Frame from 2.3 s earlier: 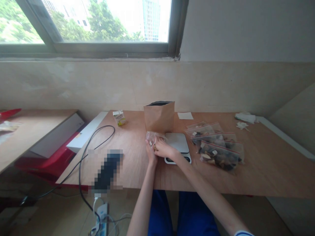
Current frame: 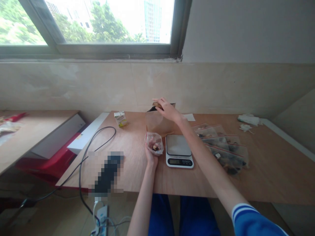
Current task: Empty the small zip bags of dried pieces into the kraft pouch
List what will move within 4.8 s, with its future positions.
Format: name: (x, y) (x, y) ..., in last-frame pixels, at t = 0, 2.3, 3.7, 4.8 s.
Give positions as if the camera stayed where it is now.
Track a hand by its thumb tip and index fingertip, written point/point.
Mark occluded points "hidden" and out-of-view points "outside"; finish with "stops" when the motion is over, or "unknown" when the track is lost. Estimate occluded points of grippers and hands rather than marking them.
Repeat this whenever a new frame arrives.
handful of dried pieces: (156, 147) (159, 142) (161, 102) hidden
left hand: (149, 140)/(153, 139) (150, 140)/(158, 140) (144, 145)/(151, 142) (144, 144)/(151, 142)
right hand: (157, 108)/(153, 102) (157, 145)/(154, 146) (161, 103)/(157, 103) (155, 110)/(157, 108)

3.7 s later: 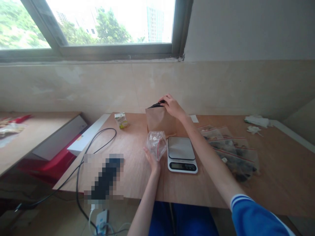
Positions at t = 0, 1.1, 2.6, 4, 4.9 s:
small clear zip bag: (157, 145) (156, 143) (164, 157) (147, 157) (145, 161)
small clear zip bag: (235, 167) (235, 167) (235, 167) (206, 156) (178, 168)
left hand: (145, 147)/(152, 144) (144, 146)/(152, 144) (152, 159)/(152, 160) (164, 152)/(166, 151) (177, 157)/(179, 170)
right hand: (162, 103)/(158, 103) (155, 111)/(158, 109) (166, 164)/(165, 162) (207, 148)/(206, 150) (175, 162)/(177, 171)

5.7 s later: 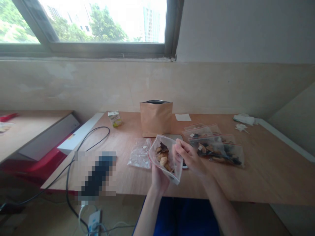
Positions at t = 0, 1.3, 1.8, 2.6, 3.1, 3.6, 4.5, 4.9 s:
small clear zip bag: (166, 158) (152, 143) (148, 144) stops
handful of dried pieces: hidden (159, 141) (164, 115) (155, 102) (152, 104) (152, 100) (152, 100) (155, 99)
left hand: (155, 151)/(166, 149) (144, 138)/(149, 138) (143, 142)/(147, 139) stops
right hand: (175, 144)/(179, 153) (152, 141)/(150, 138) (159, 114)/(159, 112) (157, 102)/(152, 100) (156, 104)/(149, 103) (156, 100)/(151, 101) (154, 101)/(151, 102) (156, 100)/(154, 100)

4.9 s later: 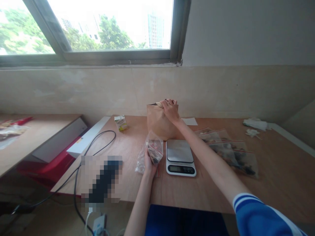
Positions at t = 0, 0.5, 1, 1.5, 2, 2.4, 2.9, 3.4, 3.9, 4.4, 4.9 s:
handful of dried pieces: (160, 104) (162, 97) (161, 101) (164, 104) hidden hidden hidden hidden hidden hidden hidden
handful of dried pieces: hidden hidden hidden hidden hidden hidden hidden hidden (165, 130) (158, 104) (158, 109)
right hand: (162, 105)/(160, 105) (164, 97)/(162, 97) (160, 102)/(161, 104) (164, 105)/(161, 107) (164, 115)/(165, 117) (156, 146)/(152, 147) (155, 154)/(155, 153) (158, 155)/(156, 158) (160, 130)/(159, 130) (156, 102)/(153, 104) (156, 109)/(154, 112)

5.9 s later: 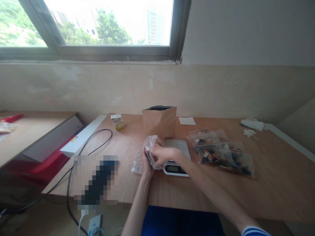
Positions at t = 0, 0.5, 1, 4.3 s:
small clear zip bag: (154, 151) (155, 153) (156, 154) (180, 167)
right hand: (155, 167)/(154, 160) (154, 174)/(151, 166) (153, 158)/(153, 160) (189, 154)/(184, 153)

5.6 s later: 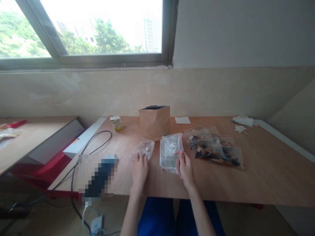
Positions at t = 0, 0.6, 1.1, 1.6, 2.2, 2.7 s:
small clear zip bag: (171, 153) (147, 151) (149, 152) (148, 155) (144, 153) (144, 153)
small clear zip bag: (219, 153) (219, 153) (217, 152) (209, 147) (165, 149) (167, 152)
left hand: (144, 157)/(145, 155) (142, 152)/(140, 154) (144, 151)/(143, 151) (156, 156)/(156, 147) (166, 143)/(168, 151) (170, 147)/(166, 157)
right hand: (181, 150)/(174, 156) (166, 151)/(162, 154) (204, 140)/(202, 140) (207, 142)/(209, 144) (167, 147)/(164, 150) (168, 154)/(164, 159)

